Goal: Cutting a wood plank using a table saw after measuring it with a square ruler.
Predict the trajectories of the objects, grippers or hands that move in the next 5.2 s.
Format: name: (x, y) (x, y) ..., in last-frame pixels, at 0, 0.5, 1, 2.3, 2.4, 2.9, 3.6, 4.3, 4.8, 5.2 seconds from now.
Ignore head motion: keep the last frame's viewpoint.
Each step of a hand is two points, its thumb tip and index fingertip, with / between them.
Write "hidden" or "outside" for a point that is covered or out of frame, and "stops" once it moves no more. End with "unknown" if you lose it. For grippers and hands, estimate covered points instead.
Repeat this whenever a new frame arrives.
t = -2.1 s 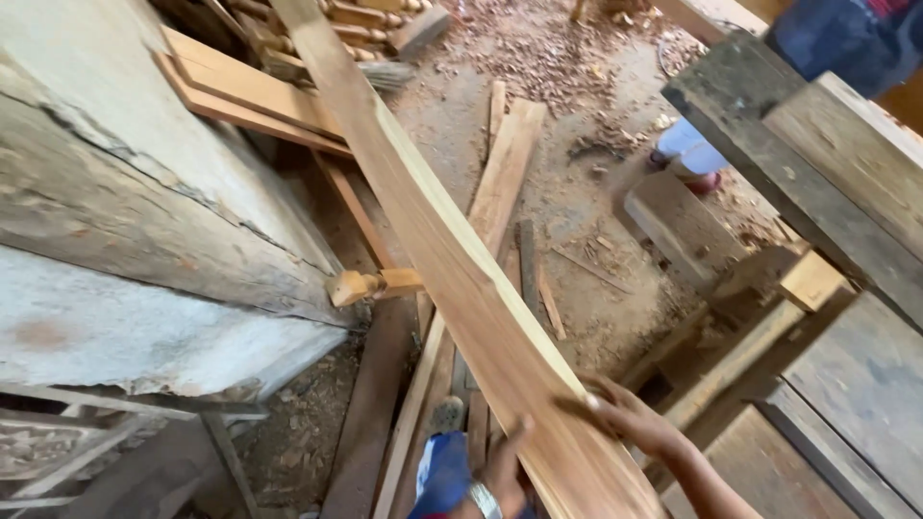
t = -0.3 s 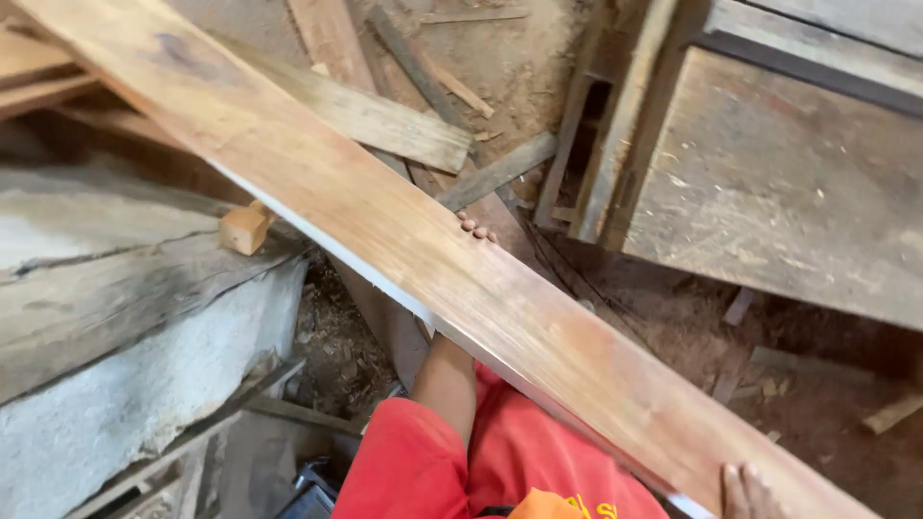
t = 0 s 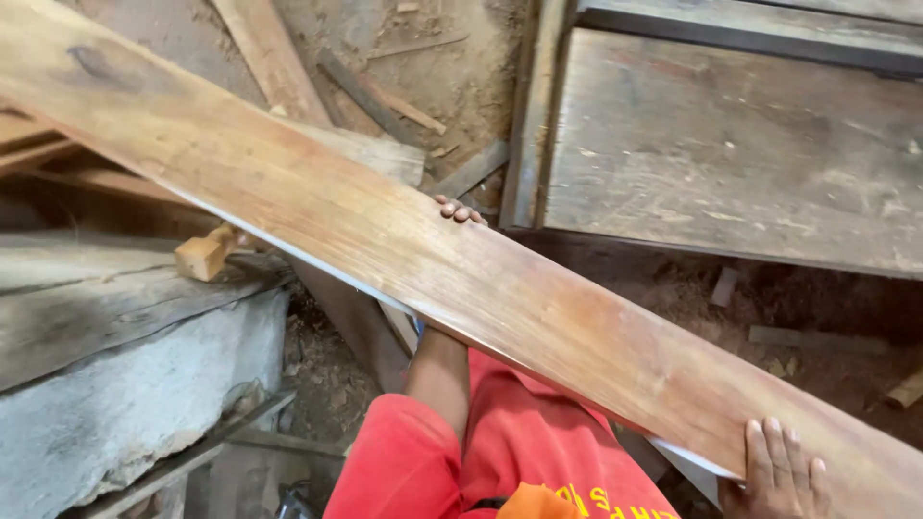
long reddish wood plank with a pale edge: (512, 303) (569, 308) (678, 348) (874, 199) (887, 218) (914, 218) (905, 212) (858, 219) (808, 218) (811, 210)
left hand: (430, 214)/(444, 199) (500, 215)/(514, 206) (632, 203)/(663, 199) (744, 195)/(736, 181) (814, 187)/(745, 186) (859, 170)/(729, 199) (820, 173)/(730, 180) (762, 206)/(713, 202) (752, 211)/(706, 207) (778, 194)/(699, 239)
right hand: (735, 466)/(762, 429) (813, 495)/(827, 436) (913, 499)/(914, 453) outside outside outside outside outside outside outside

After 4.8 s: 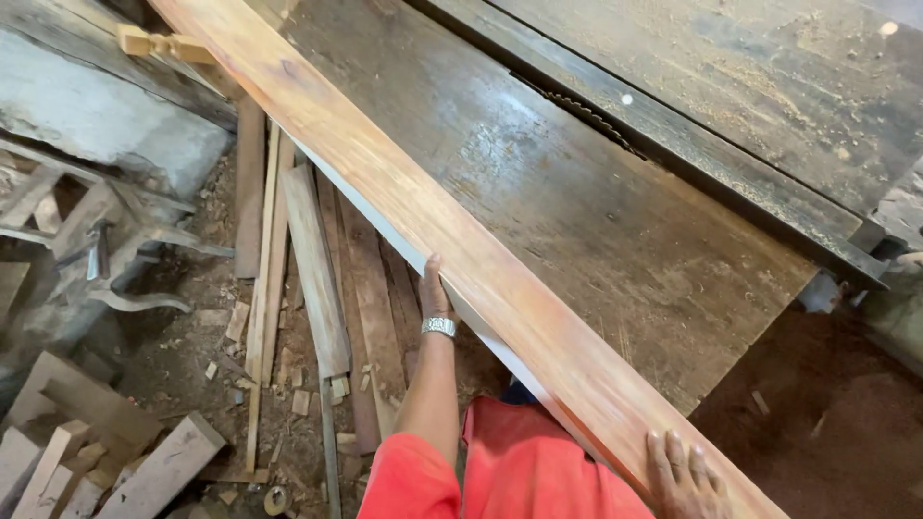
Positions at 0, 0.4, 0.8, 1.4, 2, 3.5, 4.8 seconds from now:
left hand: (436, 258)/(445, 253) (456, 253)/(415, 268) (457, 251)/(412, 266) (456, 246)/(415, 254) (462, 239)/(410, 238) (437, 223)/(412, 224) (435, 224)/(411, 225)

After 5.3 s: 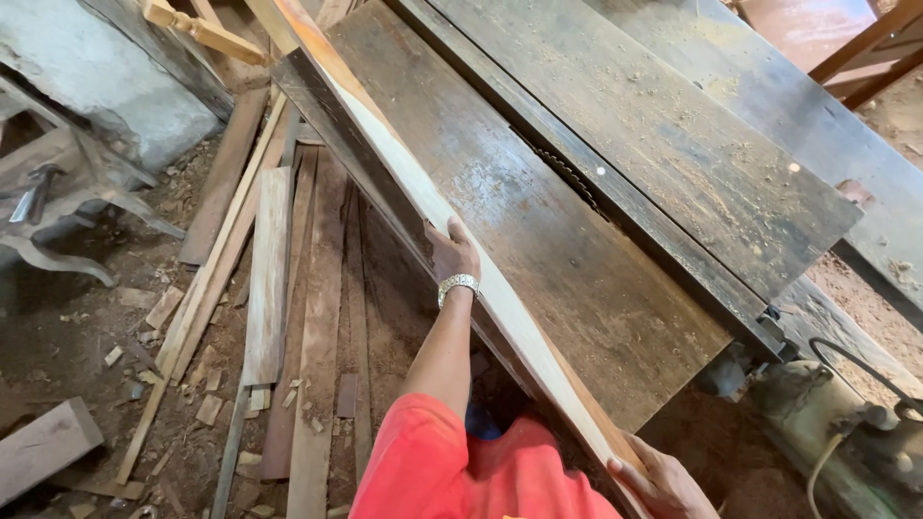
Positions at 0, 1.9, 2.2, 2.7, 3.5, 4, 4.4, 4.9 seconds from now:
long reddish wood plank with a pale edge: (500, 300) (506, 332) (513, 341) (518, 332) (634, 383) (658, 406) (627, 387) (619, 386)
left hand: (451, 217)/(425, 217) (460, 252)/(433, 232) (471, 252)/(431, 233) (481, 266)/(439, 252) (532, 329)/(524, 324) (525, 333)/(513, 329) (520, 343)/(510, 336) (508, 347)/(511, 345)
right hand: (613, 456)/(619, 437) outside outside outside/(751, 500) outside outside/(895, 497) (890, 510)/outside (888, 505)/outside

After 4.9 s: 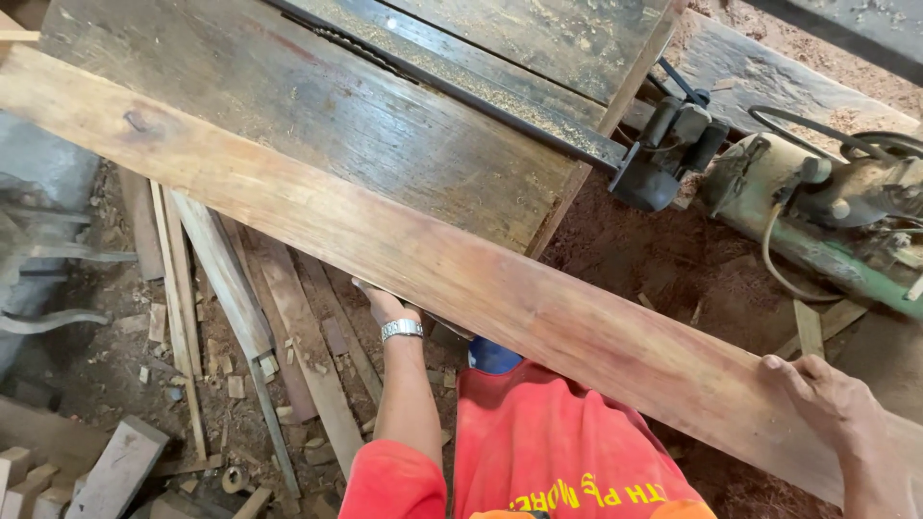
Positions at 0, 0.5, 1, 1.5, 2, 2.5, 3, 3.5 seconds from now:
long reddish wood plank with a pale edge: (483, 291) (470, 258) (448, 236) (432, 231) (452, 230) (478, 236) (446, 238) (439, 205)
left hand: (349, 278)/(375, 268) (359, 256)/(377, 251) (362, 214)/(330, 209) (347, 181)/(317, 188) (364, 183)/(330, 186) (591, 345)/(566, 365) (448, 296)/(453, 250) (408, 209)/(382, 166)
right hand: (773, 361)/(799, 380) (796, 349)/(810, 368) (765, 399)/(742, 364) (740, 452)/(724, 405) (714, 429)/(707, 412) (694, 366)/(694, 364) (690, 332)/(694, 330) (700, 326)/(711, 332)

